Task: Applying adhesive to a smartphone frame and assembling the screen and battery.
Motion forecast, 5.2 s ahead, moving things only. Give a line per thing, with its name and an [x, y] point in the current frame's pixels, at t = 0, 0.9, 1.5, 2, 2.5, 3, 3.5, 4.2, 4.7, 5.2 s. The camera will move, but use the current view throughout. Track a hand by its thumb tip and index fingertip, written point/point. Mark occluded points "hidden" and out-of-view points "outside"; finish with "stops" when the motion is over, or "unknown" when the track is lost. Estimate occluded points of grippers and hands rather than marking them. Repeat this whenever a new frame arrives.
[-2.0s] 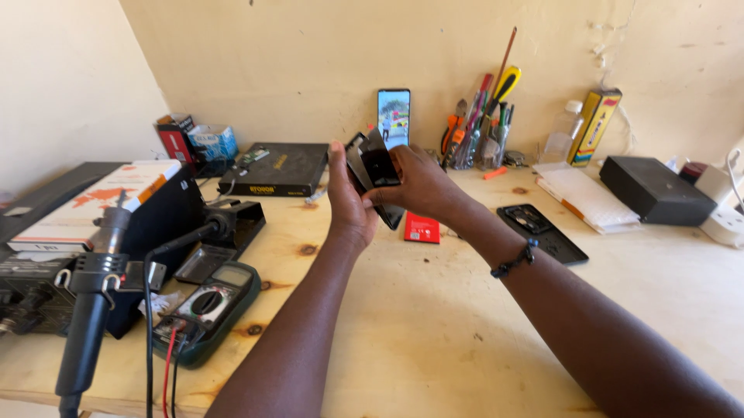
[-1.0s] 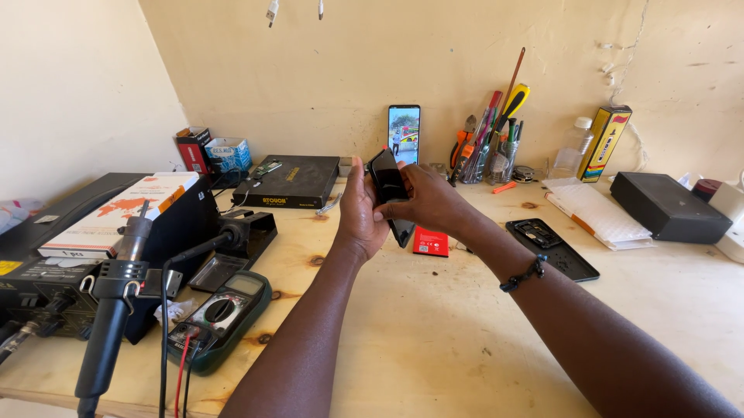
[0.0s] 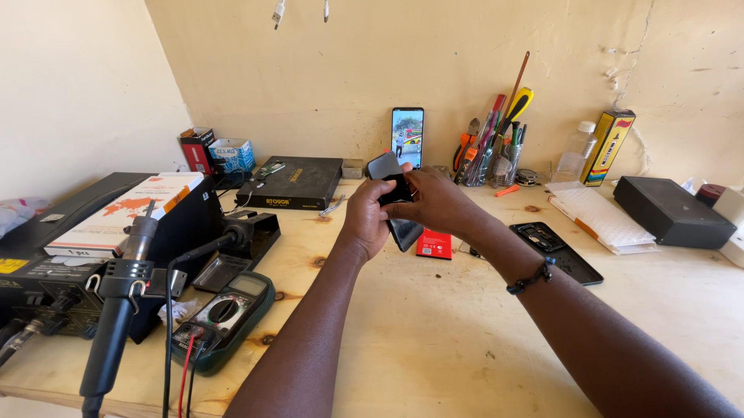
black smartphone frame with screen and orange flex cable: [393, 200] [358, 194] [373, 201] [387, 207] [402, 199] [408, 193] [407, 194] [402, 199] stops
left hand: [397, 180]/[403, 163] [351, 172]/[356, 151] [390, 171]/[379, 159] [417, 175]/[401, 163] [410, 172]/[400, 165] [395, 174]/[390, 155] [396, 172]/[390, 155] [391, 164]/[391, 154] [393, 169]/[393, 158] [392, 159]/[394, 153]
right hand: [380, 209]/[400, 190] [405, 217]/[391, 204] [397, 219]/[391, 203] [389, 198]/[392, 197] [402, 182]/[403, 182] [409, 178]/[411, 180] [406, 180]/[409, 181] [414, 166]/[414, 159] stops

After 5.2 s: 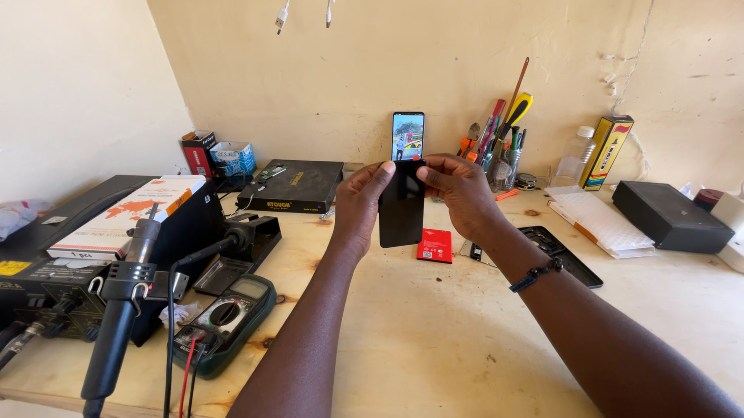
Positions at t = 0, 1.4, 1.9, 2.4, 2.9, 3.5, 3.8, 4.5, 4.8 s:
black smartphone frame with screen and orange flex cable: [402, 203] [363, 194] [375, 182] [375, 180] [378, 180] [397, 190] [396, 191] [396, 199] [401, 202]
left hand: [391, 162]/[394, 156] [323, 172]/[327, 173] [374, 178]/[351, 162] [379, 184]/[357, 164] [382, 186]/[358, 160] [398, 199]/[384, 166] [399, 201]/[384, 168] [396, 205]/[385, 170] [399, 207]/[389, 173]
right hand: [417, 170]/[416, 161] [402, 209]/[397, 203] [410, 203]/[408, 195] [416, 192]/[407, 190] [414, 199]/[406, 194] [416, 191]/[413, 182] [415, 193]/[412, 184] [412, 185]/[410, 195] [419, 176]/[415, 178]

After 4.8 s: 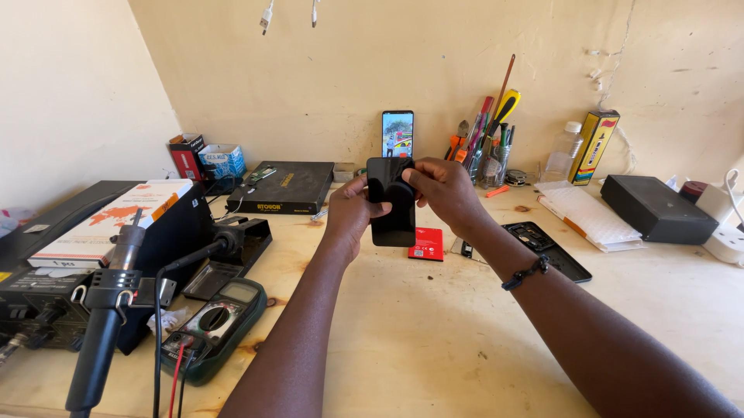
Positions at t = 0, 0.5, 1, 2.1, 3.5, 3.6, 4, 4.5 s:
left hand: [390, 206]/[379, 172] [421, 204]/[367, 156] [377, 189]/[380, 179] [353, 160]/[402, 174] [350, 160]/[390, 166] [350, 158]/[388, 166] [350, 158]/[385, 163] [350, 167]/[381, 166]
right hand: [409, 175]/[405, 176] [412, 170]/[408, 177] [407, 150]/[404, 162] [400, 188]/[389, 170] [392, 190]/[393, 179] [392, 194]/[393, 179] [389, 196]/[390, 181] [392, 194]/[407, 172]

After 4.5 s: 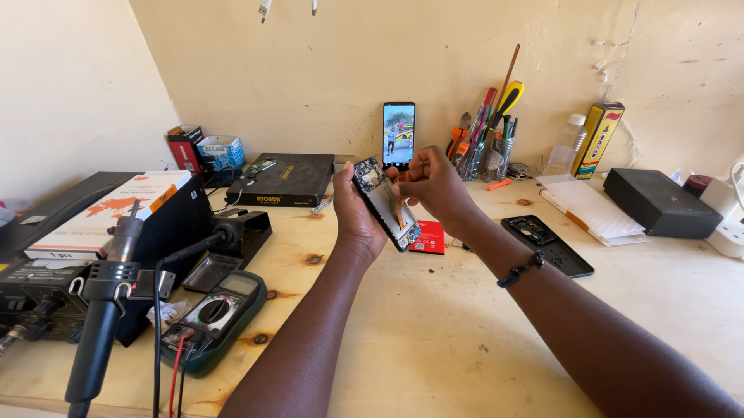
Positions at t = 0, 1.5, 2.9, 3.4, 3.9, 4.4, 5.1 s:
left hand: [350, 160]/[382, 159] [363, 165]/[385, 170] [363, 159]/[375, 150] stops
right hand: [393, 187]/[408, 165] [393, 191]/[388, 180] [393, 187]/[383, 181] [392, 189]/[383, 184] [392, 189]/[379, 184] [394, 184]/[382, 173] [402, 188]/[382, 186]

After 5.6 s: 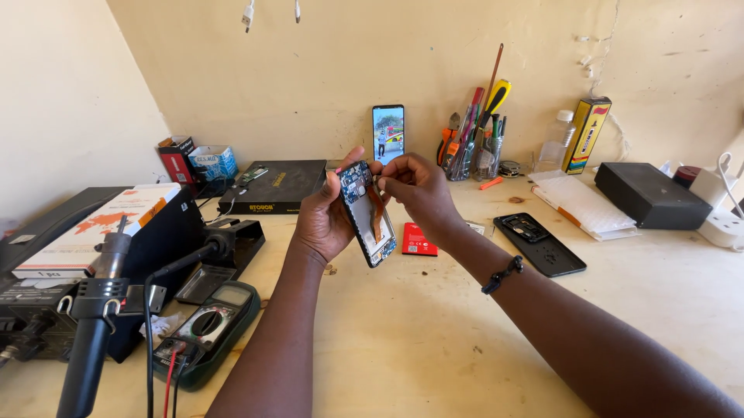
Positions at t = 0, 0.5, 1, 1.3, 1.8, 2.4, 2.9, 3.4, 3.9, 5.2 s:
black smartphone frame with screen and orange flex cable: [367, 214] [352, 206] [348, 206] [345, 209] [340, 206] [344, 203] [365, 230] [374, 223] [381, 200] [386, 213]
left hand: [329, 172]/[357, 150] [300, 163]/[338, 147] [295, 160]/[341, 144] [300, 162]/[346, 146] [287, 160]/[331, 148] [300, 171]/[342, 177] [332, 169]/[393, 200] [321, 168]/[390, 203] [370, 191]/[361, 163] [374, 198]/[363, 158]
right hand: [380, 184]/[381, 175] [369, 202]/[360, 188] [363, 208]/[351, 180] [366, 213]/[351, 183] [373, 215]/[362, 204] [369, 235]/[364, 208] [394, 244]/[356, 190] [405, 242]/[375, 200] [385, 241]/[389, 216] [382, 199]/[361, 178]

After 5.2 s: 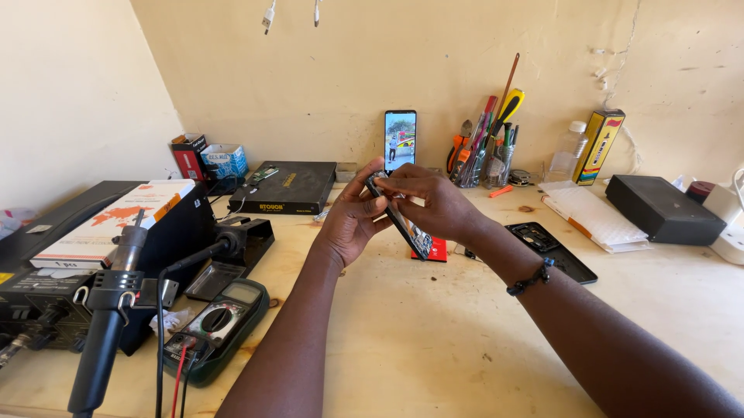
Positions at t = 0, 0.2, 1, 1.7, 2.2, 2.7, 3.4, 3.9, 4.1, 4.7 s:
black smartphone frame with screen and orange flex cable: [400, 216] [400, 216] [399, 217] [400, 217] [401, 218] [400, 218] [401, 219] [385, 199] [382, 197] [399, 206]
left hand: [388, 200]/[377, 161] [388, 199]/[379, 160] [388, 197]/[379, 160] [391, 197]/[380, 161] [392, 196]/[382, 161] [391, 193]/[382, 160] [390, 193]/[383, 159] [367, 175]/[358, 141] [366, 175]/[353, 144] [343, 164]/[384, 182]
right hand: [396, 201]/[376, 180] [395, 200]/[376, 179] [394, 202]/[377, 179] [393, 201]/[376, 184] [391, 192]/[376, 184] [396, 193]/[377, 179] [398, 190]/[374, 179] [393, 187]/[397, 162] [373, 223]/[390, 180] [445, 217]/[400, 165]

